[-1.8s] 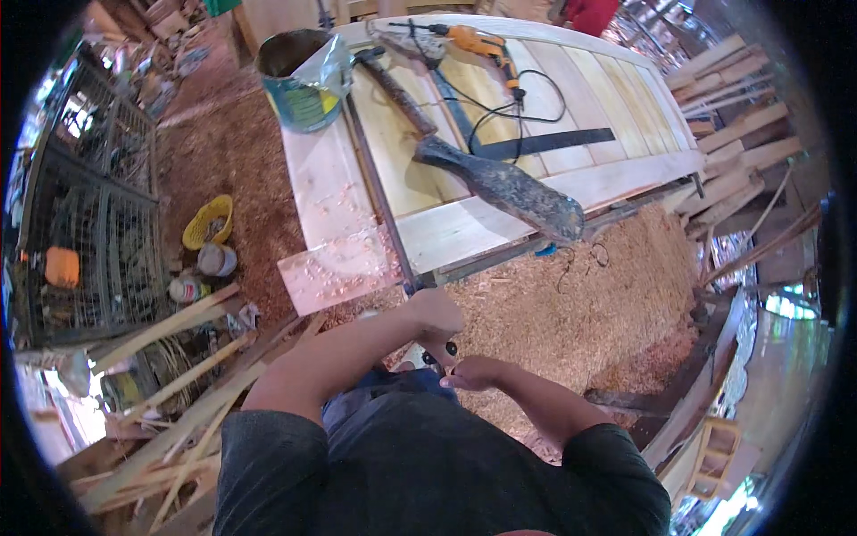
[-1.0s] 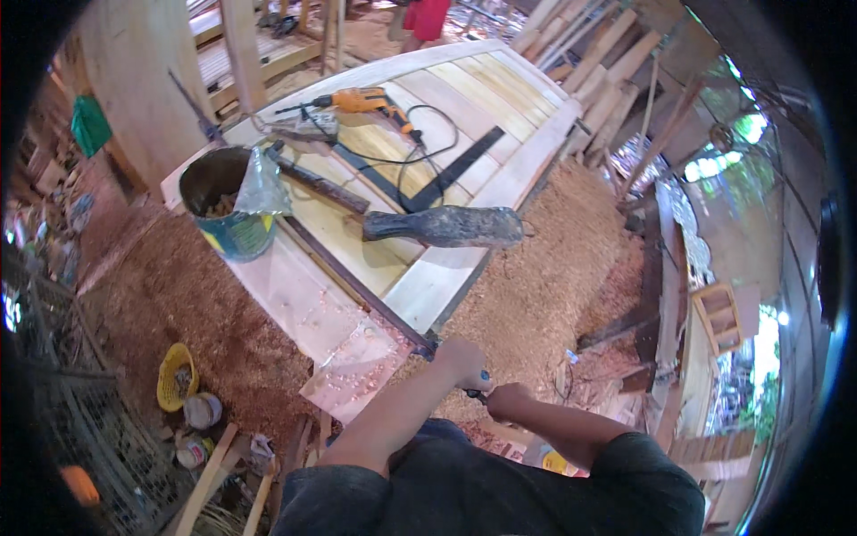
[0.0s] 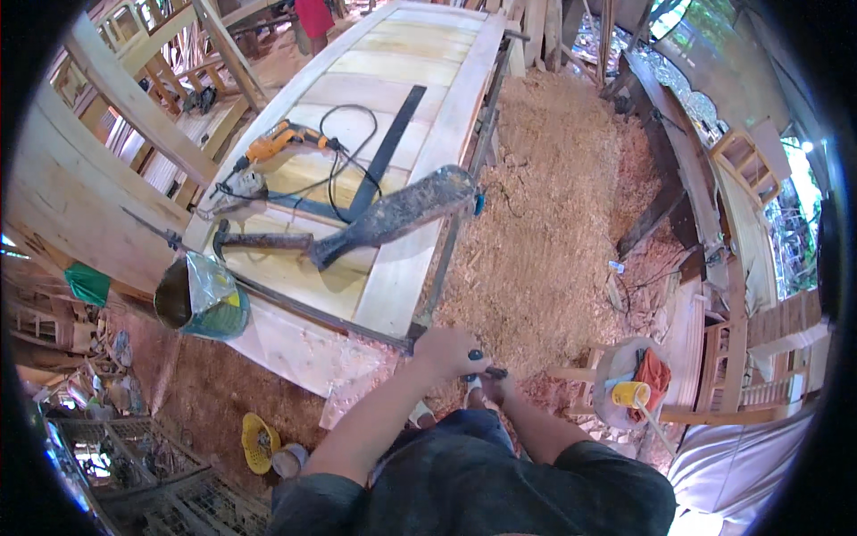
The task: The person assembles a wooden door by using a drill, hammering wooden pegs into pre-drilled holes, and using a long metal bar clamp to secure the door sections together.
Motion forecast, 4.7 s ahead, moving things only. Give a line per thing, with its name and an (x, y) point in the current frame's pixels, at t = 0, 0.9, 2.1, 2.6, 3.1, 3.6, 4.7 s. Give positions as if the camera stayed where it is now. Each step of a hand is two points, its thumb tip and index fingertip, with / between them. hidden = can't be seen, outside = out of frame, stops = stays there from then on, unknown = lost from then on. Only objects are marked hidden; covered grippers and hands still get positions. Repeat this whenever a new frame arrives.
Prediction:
long metal bar clamp: (297, 306) (309, 315) (314, 310) (327, 289) (434, 283) (514, 222) (562, 90)
left hand: (490, 366)/(462, 356) (485, 361)/(457, 355) (281, 280)/(283, 288) (296, 259)/(295, 271) (415, 249)/(415, 263) (497, 190)/(497, 202) (544, 80)/(546, 82)
right hand: (486, 370)/(484, 369) (503, 398)/(500, 390) (467, 368)/(472, 354) (486, 368)/(480, 354) (572, 350)/(564, 336) (613, 292)/(607, 282) (624, 127)/(619, 123)

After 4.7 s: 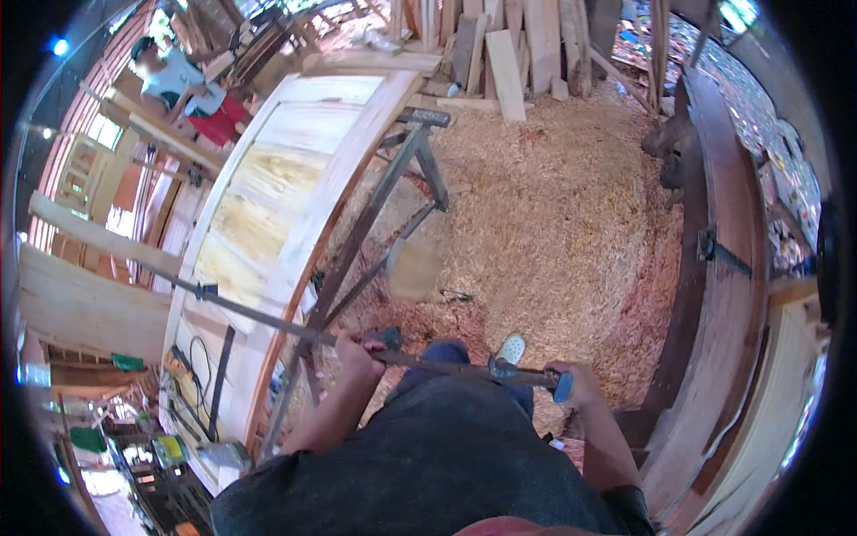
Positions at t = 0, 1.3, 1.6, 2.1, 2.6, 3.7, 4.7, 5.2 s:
long metal bar clamp: (378, 355) (457, 162) (464, 152) (443, 123) (422, 101) (356, 107) (317, 146) (300, 113)
left hand: (355, 329)/(355, 334) (434, 109)/(438, 110) (438, 101)/(443, 103) (412, 85)/(417, 86) (389, 68)/(392, 67) (329, 93)/(332, 89) (290, 123)/(294, 121) (356, 96)/(363, 101)
right hand: (548, 387)/(547, 370) (545, 75)/(541, 75) (520, 52)/(516, 53) (457, 34)/(453, 37) (403, 28)/(400, 33) (298, 60)/(296, 64) (255, 105)/(250, 113) (259, 97)/(259, 100)

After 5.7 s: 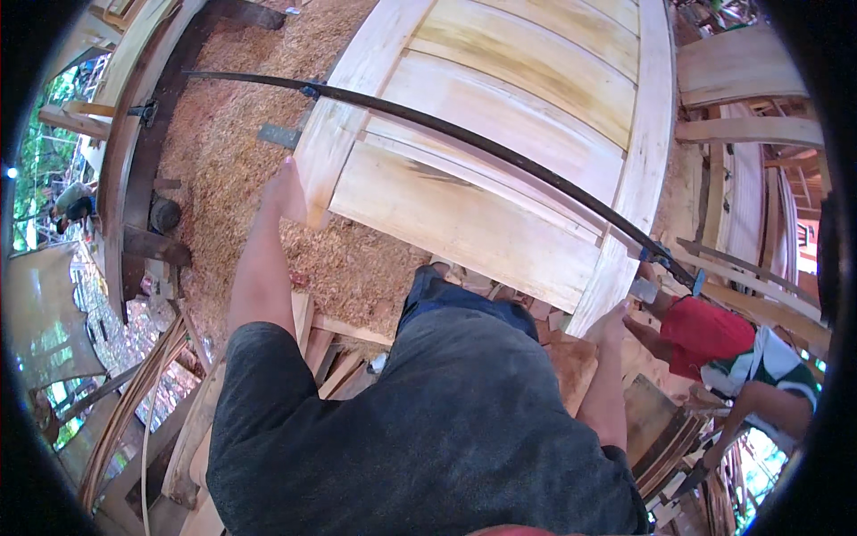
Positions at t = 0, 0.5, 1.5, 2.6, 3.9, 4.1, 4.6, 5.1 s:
wooden panel door: (509, 80) (509, 76) (512, 71) (511, 71) (528, 69) (502, 59) (526, 58) (517, 81)
left hand: (288, 160)/(286, 180) (293, 160)/(293, 181) (281, 152)/(280, 175) (283, 163)/(284, 187) (288, 165)/(290, 184) (278, 174)/(282, 190) (275, 172)/(271, 191) (270, 176)/(281, 192)
right hand: (624, 299)/(611, 316) (629, 294)/(618, 310) (618, 304)/(609, 311) (624, 306)/(612, 319) (626, 305)/(616, 316) (622, 297)/(622, 313) (610, 312)/(597, 325) (611, 321)/(599, 333)

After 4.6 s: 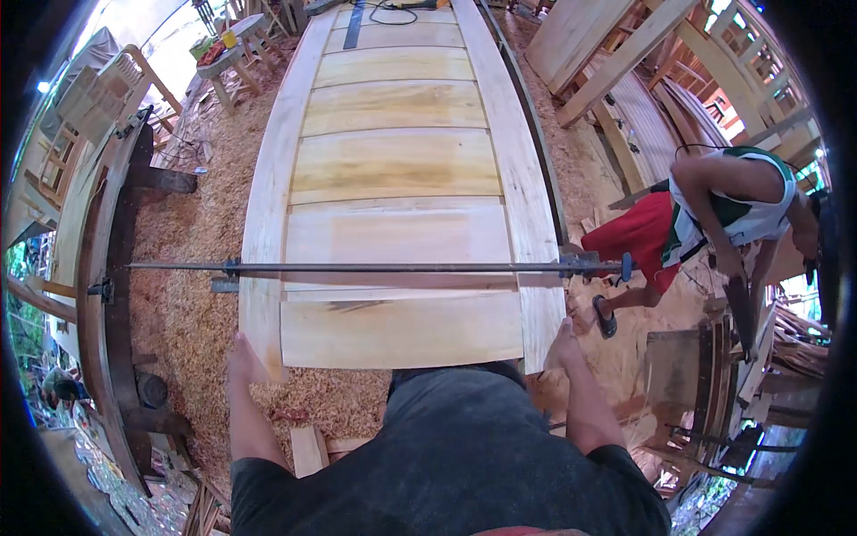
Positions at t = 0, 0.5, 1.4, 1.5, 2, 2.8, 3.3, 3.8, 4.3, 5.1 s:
long metal bar clamp: (395, 267) (395, 267) (395, 267) (395, 267) (395, 267) (365, 289) (373, 261) (426, 264) (473, 280) (553, 291)
wooden panel door: (395, 154) (395, 178) (398, 174) (405, 171) (398, 173) (397, 197) stops
left hand: (238, 335)/(241, 352) (235, 340)/(250, 350) (234, 322)/(247, 328) (240, 316)/(254, 324) (239, 326)/(253, 336) (215, 289)/(231, 288) (224, 288)/(230, 294) (214, 317)/(220, 329) (215, 314)/(223, 324) (569, 293)/(556, 287)
right hand: (566, 319)/(564, 333) (571, 325)/(569, 339) (569, 319)/(568, 340) (568, 319)/(567, 341) (570, 319)/(567, 339) (603, 319)/(596, 322) (620, 280)/(620, 284) (613, 271)/(616, 282) (610, 274)/(610, 288) (634, 253)/(624, 255)

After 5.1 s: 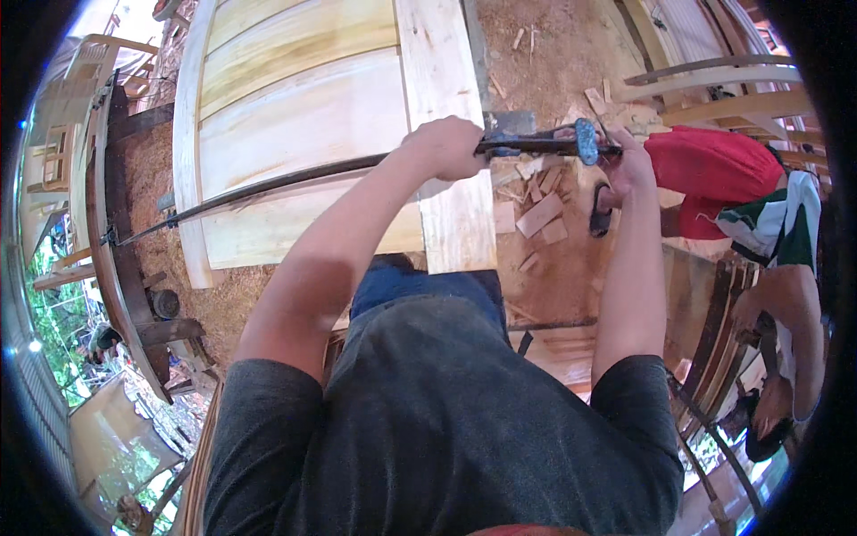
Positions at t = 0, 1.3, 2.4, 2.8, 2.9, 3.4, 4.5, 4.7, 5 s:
long metal bar clamp: (364, 162) (356, 160) (329, 167) (332, 162) (334, 162) (302, 171) (325, 158) (334, 152) (332, 155)
left hand: (482, 166)/(467, 155) (465, 134)/(453, 102) (375, 175)/(350, 170) (368, 173)/(343, 173) stops
right hand: (618, 124)/(605, 126) (607, 123)/(598, 134) (607, 131)/(606, 144) (601, 131)/(603, 140) (601, 138)/(602, 148) (598, 135)/(588, 128) (586, 139)/(578, 141) (589, 139)/(583, 143) (615, 154)/(596, 155)

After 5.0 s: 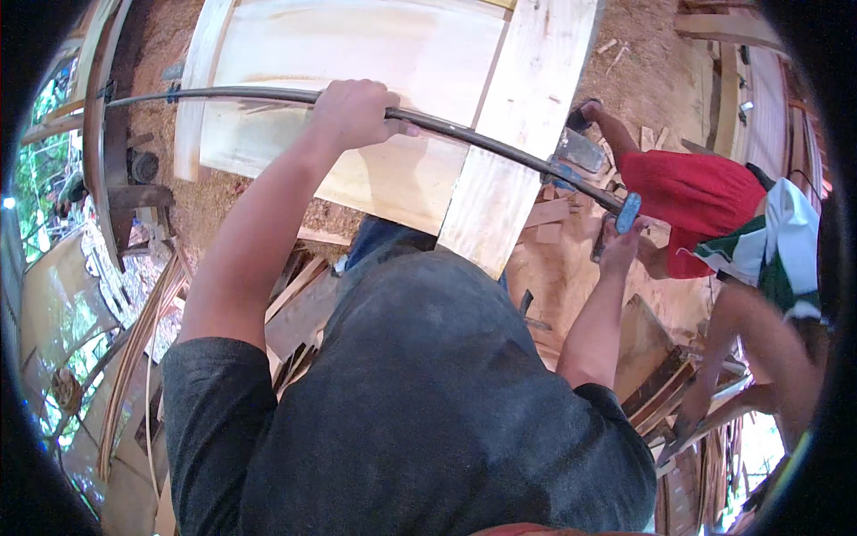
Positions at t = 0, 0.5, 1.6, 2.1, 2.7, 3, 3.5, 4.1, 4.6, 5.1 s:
long metal bar clamp: (388, 111) (375, 102) (375, 112) (378, 103) (389, 101) (474, 108) (525, 120) (410, 94) (365, 94) (367, 91)
left hand: (407, 131)/(383, 113) (417, 132)/(396, 110) (405, 133)/(370, 114) (411, 125)/(373, 104) (415, 130)/(377, 105) (416, 130)/(379, 108) (416, 130)/(384, 96) (422, 125)/(383, 104) (427, 132)/(399, 109) (431, 134)/(403, 110)
right hand: (646, 220)/(627, 206) (663, 229)/(665, 222) (600, 164)/(593, 169) (645, 186)/(627, 164) (648, 212)/(627, 196) (662, 230)/(630, 206) (654, 215)/(631, 221) (609, 210)/(615, 208) (599, 231)/(611, 213) (633, 234)/(638, 241)

